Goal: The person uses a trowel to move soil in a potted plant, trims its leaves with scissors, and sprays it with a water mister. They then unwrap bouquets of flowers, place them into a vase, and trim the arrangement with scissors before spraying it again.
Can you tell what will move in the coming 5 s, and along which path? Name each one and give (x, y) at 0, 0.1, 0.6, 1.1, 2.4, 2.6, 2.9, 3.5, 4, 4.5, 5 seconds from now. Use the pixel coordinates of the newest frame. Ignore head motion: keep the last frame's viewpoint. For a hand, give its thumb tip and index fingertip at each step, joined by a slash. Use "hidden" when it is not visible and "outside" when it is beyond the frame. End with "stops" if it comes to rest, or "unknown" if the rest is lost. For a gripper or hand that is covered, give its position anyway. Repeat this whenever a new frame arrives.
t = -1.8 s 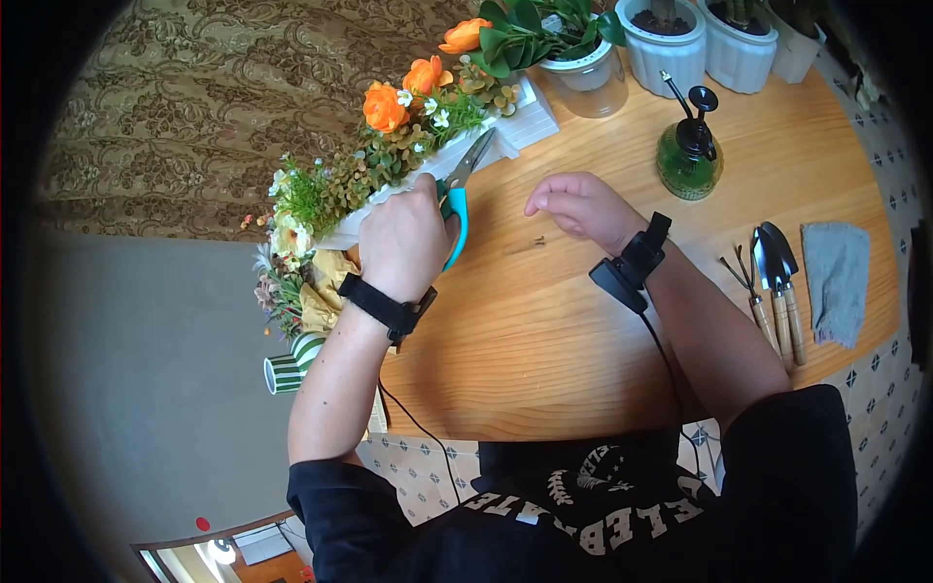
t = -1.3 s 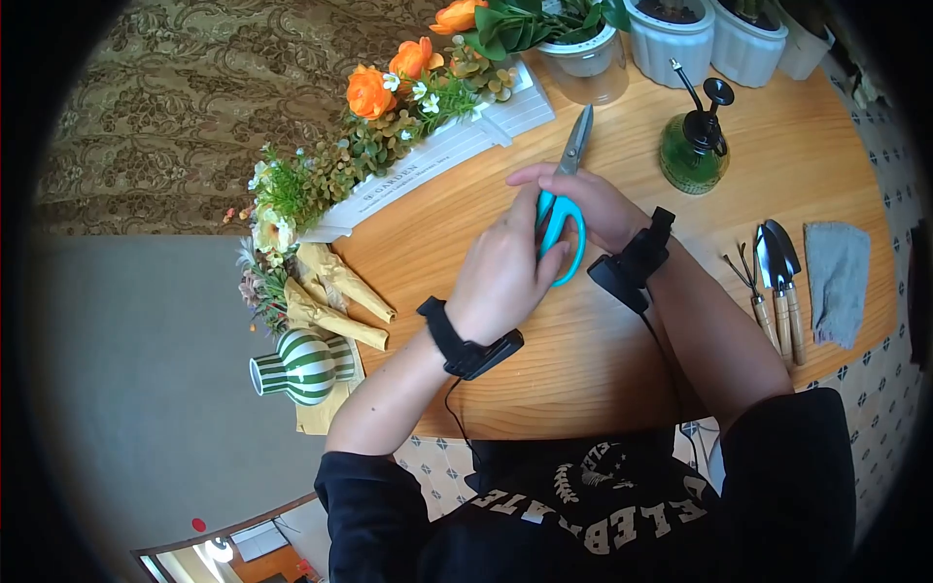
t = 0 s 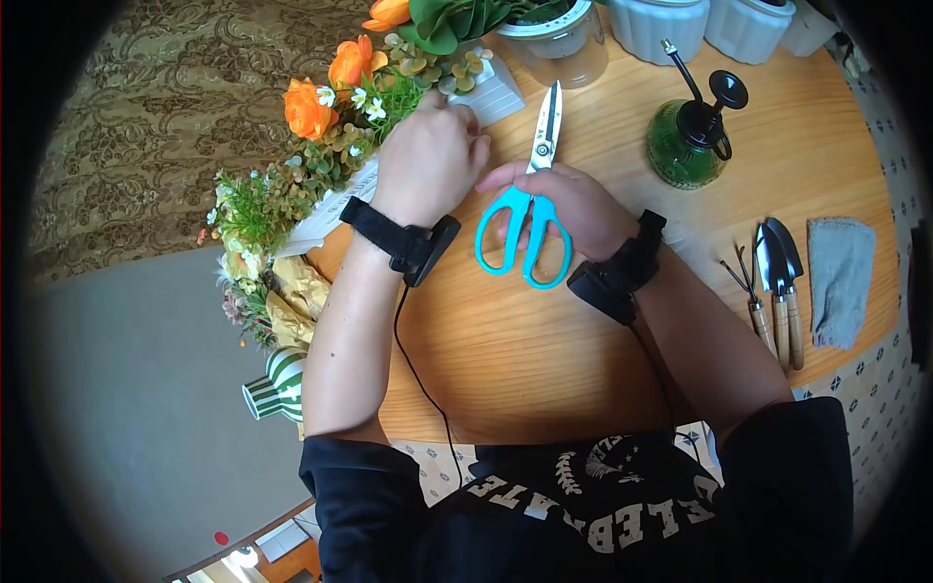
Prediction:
left hand: (480, 141)/(466, 136) (480, 143)/(467, 137) (480, 138)/(463, 136) (487, 154)/(468, 145) (291, 111)/(291, 113) (276, 100)/(280, 99) (324, 45)/(318, 45) (400, 16)/outside (399, 17)/outside (336, 15)/(328, 8) (321, 82)/(305, 84)

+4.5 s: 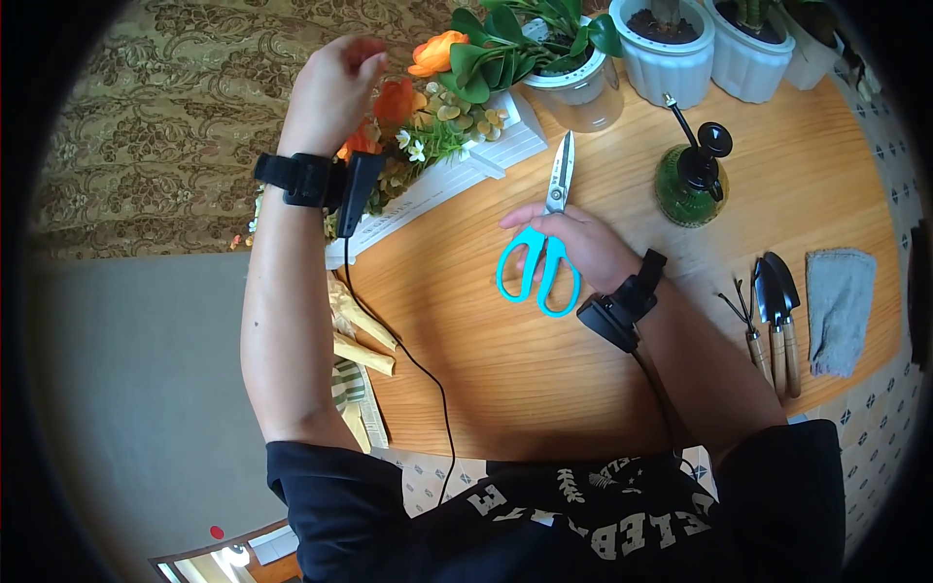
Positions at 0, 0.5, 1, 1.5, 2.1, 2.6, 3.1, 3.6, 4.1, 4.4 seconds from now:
teal-handled scissors: (550, 226) (550, 223) (551, 224) (551, 222) (552, 224) (472, 279) (459, 345) (407, 317) (398, 273) (434, 265)
left hand: (382, 57)/(374, 48) (367, 116)/(352, 116) (318, 149)/(312, 141) (343, 147)/(332, 127) (552, 291)/(522, 254) (485, 341)/(453, 299) (438, 377)/(438, 344) (458, 342)/(460, 350) (430, 317)/(431, 338) (424, 311)/(423, 334)
right hand: (535, 221)/(508, 228) (536, 218)/(506, 226) (538, 215)/(507, 224) (540, 215)/(508, 222) (539, 210)/(505, 217) (511, 278)/(483, 249) (456, 389)/(458, 331) (403, 374)/(430, 293) (392, 327)/(410, 246) (419, 311)/(445, 236)

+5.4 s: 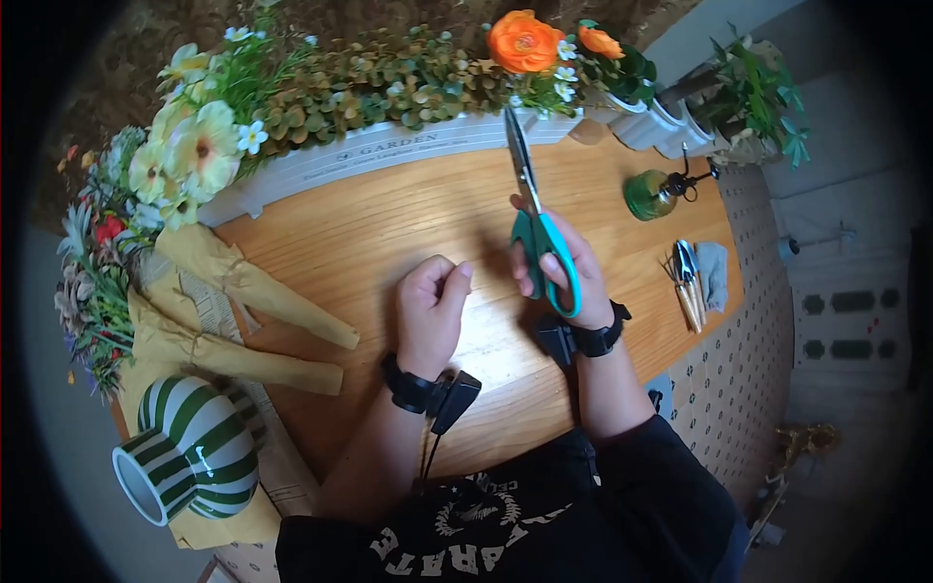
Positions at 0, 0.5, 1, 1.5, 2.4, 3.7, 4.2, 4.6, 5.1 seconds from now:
teal-handled scissors: (535, 211) (534, 216) (484, 109) outside (156, 46) (652, 197) (654, 188) (648, 191) (627, 197)
left hand: (465, 265)/(462, 294) (469, 267)/(466, 293) (478, 272)/(469, 292) (484, 281)/(474, 297) (486, 283)/(477, 298) (491, 279)/(479, 305) (473, 275)/(467, 301) (472, 270)/(468, 296) (469, 265)/(464, 293)
right hand: (537, 257)/(520, 201) (542, 265)/(518, 202) (492, 174)/(477, 96) (229, 6)/outside (155, 44)/(153, 29) (669, 216)/(626, 194) (666, 206)/(632, 177) (661, 199)/(624, 184) (643, 203)/(601, 195)

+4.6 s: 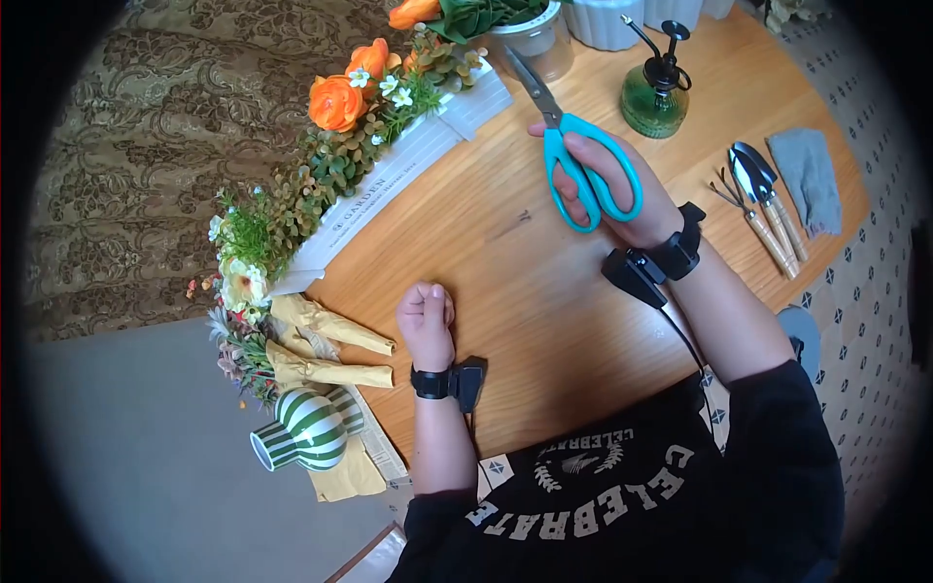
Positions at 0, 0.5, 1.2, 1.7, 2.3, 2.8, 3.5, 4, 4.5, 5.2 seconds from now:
teal-handled scissors: (563, 127) (548, 147) (537, 160) (536, 158) (525, 164) (515, 169) (509, 181) (505, 193) (504, 188) (512, 195)
right hand: (575, 131)/(534, 134) (555, 150)/(525, 159) (539, 185)/(516, 183) (538, 185)/(518, 177) (529, 200)/(512, 163) (528, 213)/(513, 168) (533, 212)/(507, 176) (517, 231)/(500, 189) (521, 234)/(500, 187) (518, 243)/(506, 178)

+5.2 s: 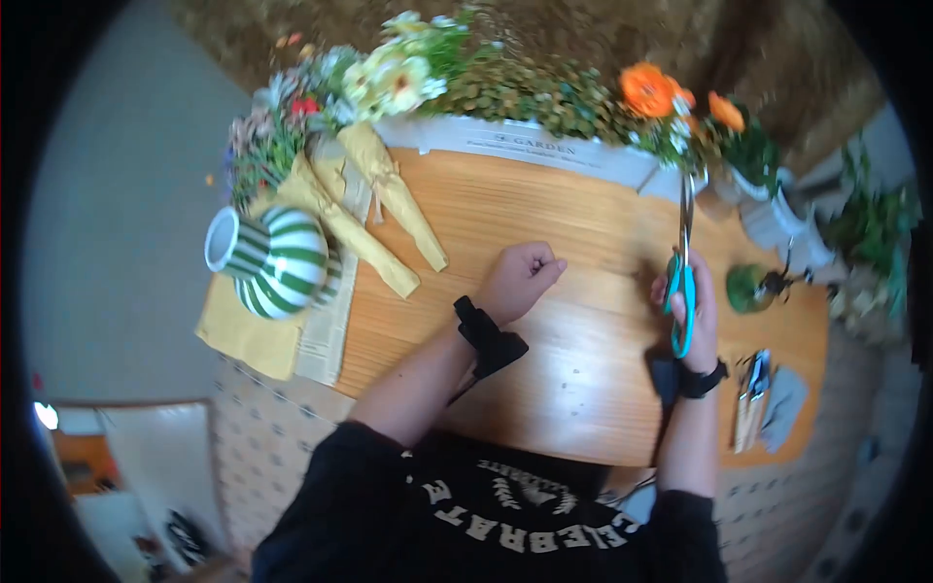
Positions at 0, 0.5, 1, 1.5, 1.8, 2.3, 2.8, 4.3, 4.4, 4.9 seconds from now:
teal-handled scissors: (684, 265) (585, 234) (483, 168) (472, 164) (459, 164) (468, 156) (513, 90) (469, 3) (473, 4) (441, 12)
left hand: (563, 263)/(548, 280) (566, 268)/(553, 276) (562, 268)/(556, 272) (566, 266)/(566, 261) (558, 267)/(559, 266) (560, 270)/(558, 270) (567, 264)/(554, 273) (553, 230)/(545, 258) stops
right hand: (669, 295)/(679, 250) (575, 269)/(584, 222) (473, 200)/(493, 161) (464, 189)/(470, 161) (444, 195)/(454, 160) (452, 188)/(458, 146) (508, 103)/(502, 99) (455, 27)/(482, 5) (468, 16)/outside (441, 24)/outside

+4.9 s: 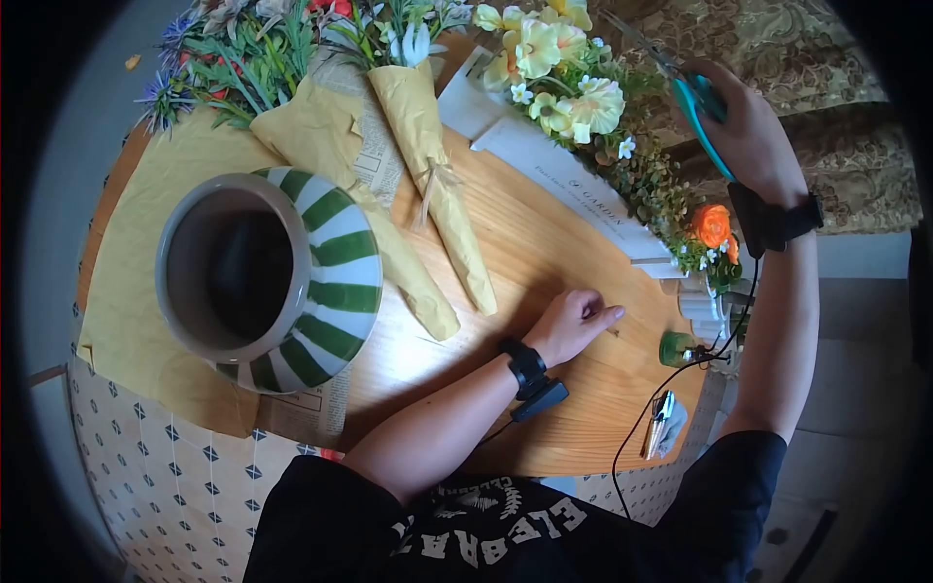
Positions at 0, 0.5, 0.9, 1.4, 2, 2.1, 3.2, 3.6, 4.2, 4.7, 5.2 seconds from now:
teal-handled scissors: (681, 83) (657, 54) (663, 56) (754, 310) (623, 441) (619, 438) (652, 423) stops
green glass water mister: (679, 350) (679, 350) (679, 350) (679, 350) (679, 350) (679, 350) (679, 350) (679, 350) (683, 354) (687, 357) (647, 320)
left hand: (620, 311)/(596, 326) (617, 310)/(593, 324) (616, 309)/(590, 322) (602, 301)/(590, 310) (611, 301)/(594, 320) (609, 303)/(592, 319) (642, 360)/(633, 373) (587, 357)/(578, 368) (571, 357)/(566, 364) (491, 412)/(492, 366) (494, 428)/(490, 353)
right hand: (685, 104)/(694, 70) (673, 70)/(668, 42) (676, 68)/(671, 39) (742, 334)/(760, 307) (621, 459)/(633, 442) (618, 459)/(628, 443) (655, 444)/(660, 435) (720, 383)/(724, 370) (709, 356)/(705, 344) (729, 353)/(707, 349) (717, 317)/(698, 319)

